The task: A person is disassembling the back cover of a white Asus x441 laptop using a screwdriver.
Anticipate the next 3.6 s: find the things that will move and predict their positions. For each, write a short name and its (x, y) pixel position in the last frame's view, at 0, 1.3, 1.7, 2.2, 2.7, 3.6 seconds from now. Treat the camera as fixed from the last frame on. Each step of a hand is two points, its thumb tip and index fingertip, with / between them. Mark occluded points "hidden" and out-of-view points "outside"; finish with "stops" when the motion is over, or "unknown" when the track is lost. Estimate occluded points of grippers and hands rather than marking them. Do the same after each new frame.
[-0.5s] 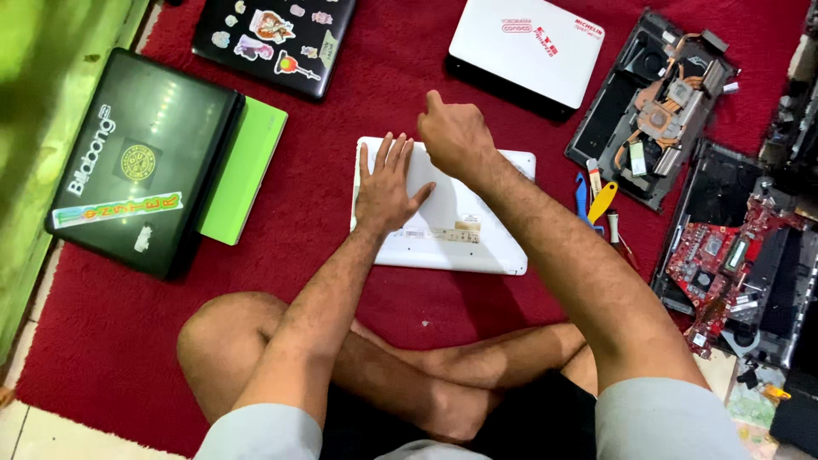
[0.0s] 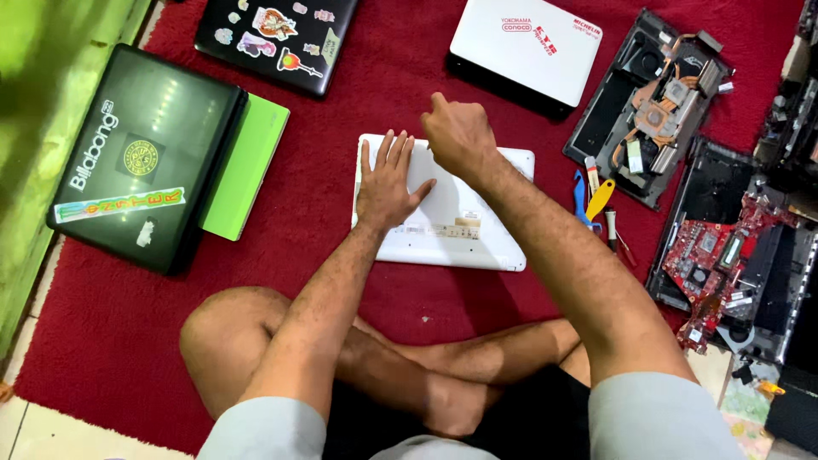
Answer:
white Asus laptop: (444, 203) (437, 194) (446, 181) (430, 240) (436, 210) (433, 223)
left hand: (438, 180)/(413, 139) (368, 200)/(346, 202) (359, 201)/(333, 191) (344, 236)/(348, 201) (355, 210)/(356, 198) (392, 295)/(420, 254)
right hand: (437, 137)/(434, 128) (502, 220)/(517, 217) (518, 218)/(535, 213) (530, 244)/(521, 217) (551, 207)/(528, 195) (500, 235)/(517, 214)

